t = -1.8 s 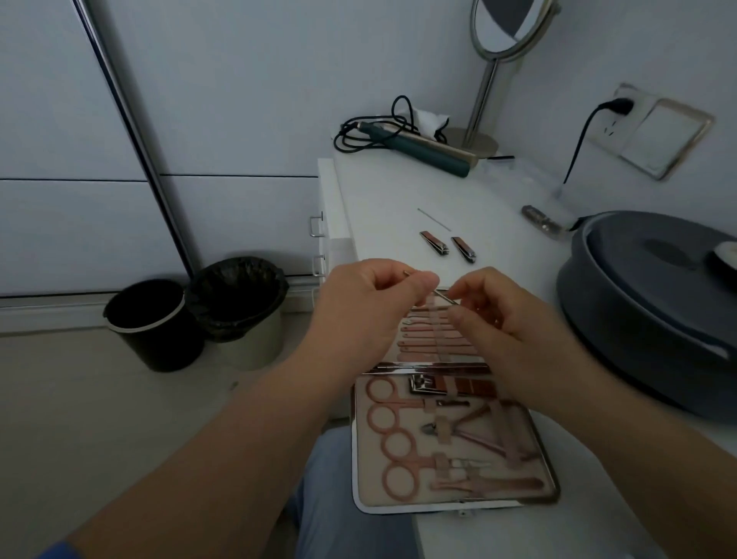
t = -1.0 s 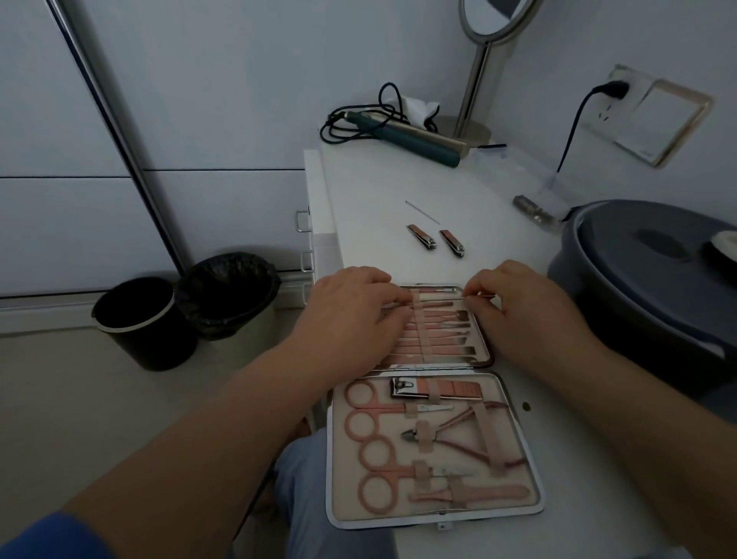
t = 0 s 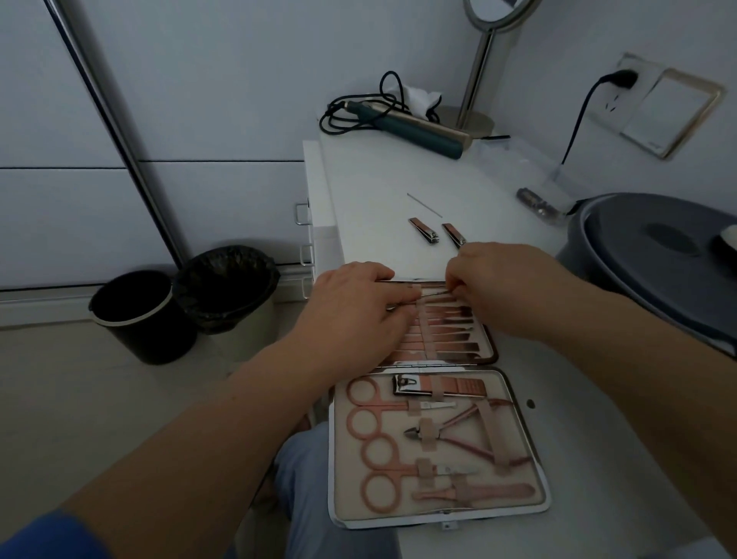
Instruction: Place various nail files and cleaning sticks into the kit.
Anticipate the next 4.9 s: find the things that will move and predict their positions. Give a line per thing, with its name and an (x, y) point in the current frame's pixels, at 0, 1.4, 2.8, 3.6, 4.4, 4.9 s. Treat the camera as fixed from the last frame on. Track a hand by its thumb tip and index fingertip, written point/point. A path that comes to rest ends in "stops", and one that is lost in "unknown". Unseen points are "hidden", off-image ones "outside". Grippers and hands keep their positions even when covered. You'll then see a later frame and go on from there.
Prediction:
pale pink manicure kit case: (432, 390) (431, 388) (435, 389) (430, 383) (424, 373) (425, 394)
slim rose-gold cleaning stick: (433, 296) (422, 298) (416, 299) (423, 300) stops
thin metal needle tool: (425, 205) (425, 205) (425, 205) (425, 205) (418, 197) (333, 249)
left hand: (413, 300)/(422, 280) (414, 297)/(421, 275) (362, 288)/(375, 288) (364, 306)/(375, 297) (361, 311)/(370, 305) (345, 266)/(360, 263)
right hand: (447, 279)/(440, 278) (425, 282)/(421, 283) (439, 293)/(439, 297) (436, 206)/(434, 215) (432, 201)/(442, 209) (344, 281)/(345, 295)

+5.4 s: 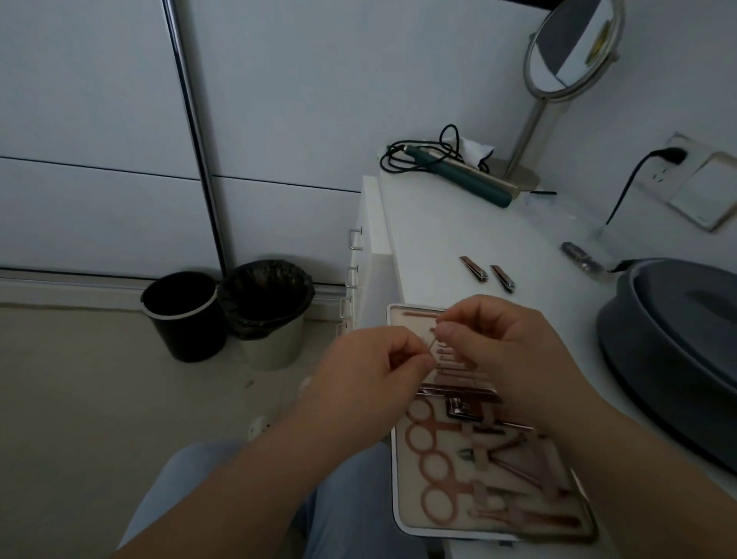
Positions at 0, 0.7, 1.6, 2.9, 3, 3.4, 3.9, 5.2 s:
thin metal needle tool: (433, 342) (521, 328) (500, 321) hidden hidden hidden hidden hidden
small rose-gold nail clipper: (473, 269) (473, 269) (473, 269) (473, 269) (473, 269) (473, 265) (441, 292) (402, 317)
left hand: (433, 352)/(431, 373) (456, 331)/(457, 313) (459, 339)/(457, 312) (458, 332)/(461, 299) (452, 327)/(456, 300) (405, 335)/(397, 321) (401, 343)/(398, 326) (397, 349)/(396, 329)
right hand: (432, 324)/(432, 326) (533, 323)/(530, 334) (511, 314)/(508, 322) (490, 279)/(490, 278) (488, 269)/(492, 264) (476, 259)/(486, 266) (435, 284)/(440, 279) (392, 291)/(388, 286)

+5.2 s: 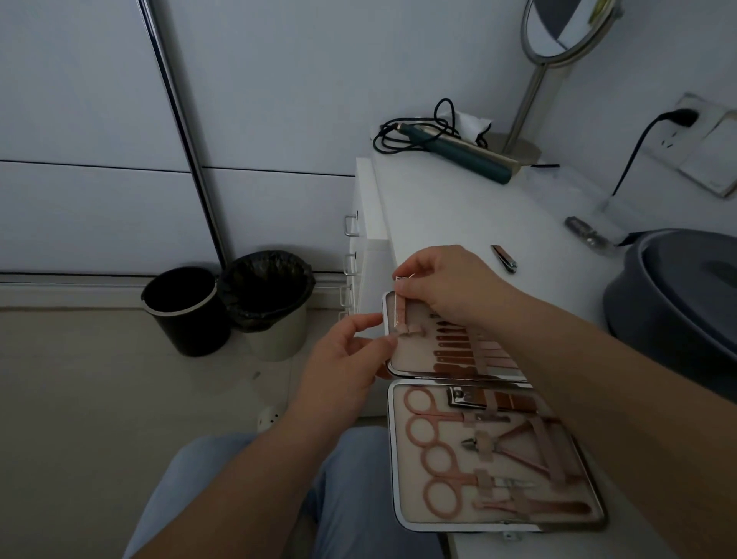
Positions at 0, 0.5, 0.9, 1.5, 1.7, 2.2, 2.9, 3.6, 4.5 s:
small rose-gold nail clipper: (401, 304) (401, 318) (402, 339) stops
small rose-gold slanted nail clipper: (504, 258) (504, 258) (504, 258) (504, 258) (503, 254) (494, 247) (422, 302) (417, 311) (421, 347)
left hand: (395, 338)/(394, 317) (397, 339)/(393, 316) (400, 334)/(393, 314) (401, 333)/(393, 312) (408, 318)/(398, 299) (409, 321)/(400, 300) (405, 321)/(399, 306) (407, 319)/(393, 305) (405, 318)/(393, 303)
right hand: (389, 278)/(385, 273) (387, 290)/(381, 284) (392, 306)/(382, 309) (494, 249)/(495, 239) (502, 250)/(520, 250) (497, 244)/(501, 245) (410, 281)/(408, 272) (407, 291)/(407, 285) (416, 314)/(405, 295)

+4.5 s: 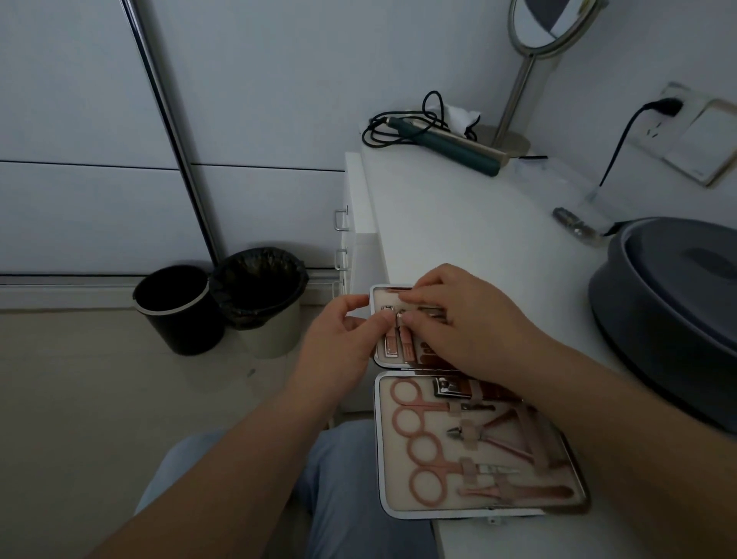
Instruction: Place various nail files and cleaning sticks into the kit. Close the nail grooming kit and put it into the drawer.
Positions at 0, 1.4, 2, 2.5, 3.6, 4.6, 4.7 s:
pale pink manicure kit case: (464, 394) (455, 314) (450, 324) (462, 334) (479, 300) (450, 326) (450, 326)
left hand: (391, 309)/(379, 295) (431, 316)/(380, 285) (422, 287)/(408, 278) (445, 280)/(442, 280) (473, 308)/(475, 277) (281, 434)/(284, 407) (219, 443)/(224, 421)
right hand: (401, 305)/(391, 287) (486, 306)/(489, 279) (496, 283)/(492, 277) (509, 295)/(500, 291) (511, 315)/(520, 281) (485, 402)/(477, 383) (431, 361)/(423, 349)

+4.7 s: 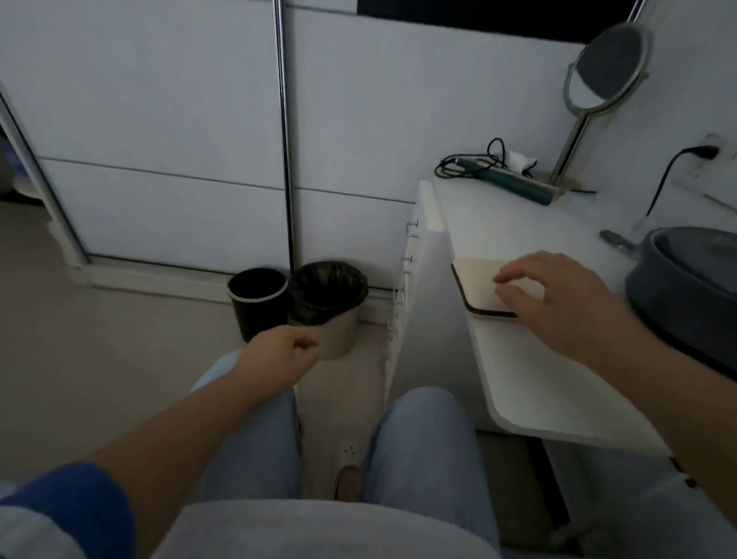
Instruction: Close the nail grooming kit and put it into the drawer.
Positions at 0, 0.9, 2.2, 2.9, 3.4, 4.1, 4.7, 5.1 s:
pale pink manicure kit case: (497, 286) (497, 286) (497, 286) (497, 286) (497, 286) (497, 286) (497, 286) (518, 291)
white drawer with metal handle: (417, 226) (417, 226) (421, 229) (395, 230) (387, 215) stops
left hand: (319, 348)/(321, 338) (292, 331)/(292, 339) (314, 182)/(318, 178) (385, 180)/(375, 196) (364, 195)/(364, 194) (362, 190)/(355, 193) (436, 199)/(430, 200) (484, 262)/(471, 272)
right hand: (492, 281)/(487, 277) (414, 242)/(418, 236) (400, 218)/(396, 215) (357, 221)/(352, 214) (356, 208)/(352, 211) (354, 204)/(347, 213) (516, 249)/(541, 275) (546, 277)/(597, 299)

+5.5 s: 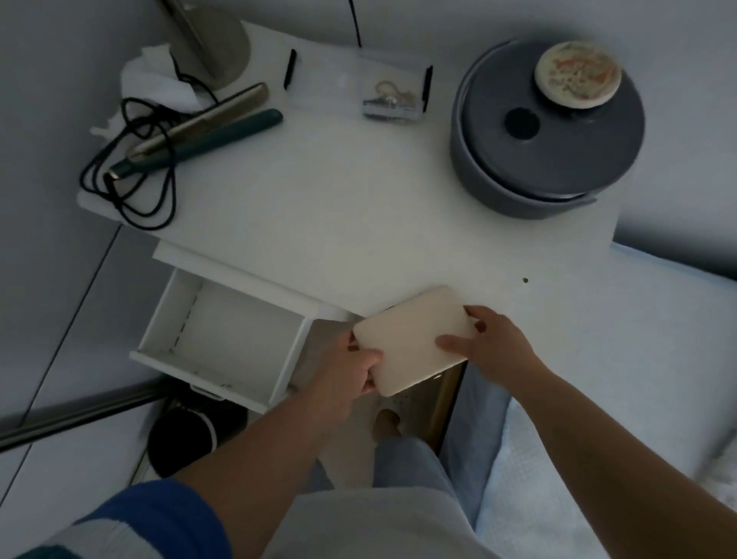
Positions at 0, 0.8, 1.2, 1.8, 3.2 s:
pale pink manicure kit case: (415, 340) (211, 351) (239, 332) (217, 339) hidden
white drawer with metal handle: (227, 340) (227, 340) (227, 340) (227, 340) (235, 293)
left hand: (379, 353)/(376, 331) (160, 341)/(159, 337) (194, 322)/(214, 305) (168, 332)/(190, 319) (164, 257)/(186, 267)
right hand: (432, 335)/(456, 305) (217, 373)/(237, 371) (242, 357)/(253, 361) (232, 374)/(265, 355) (276, 307)/(287, 309)

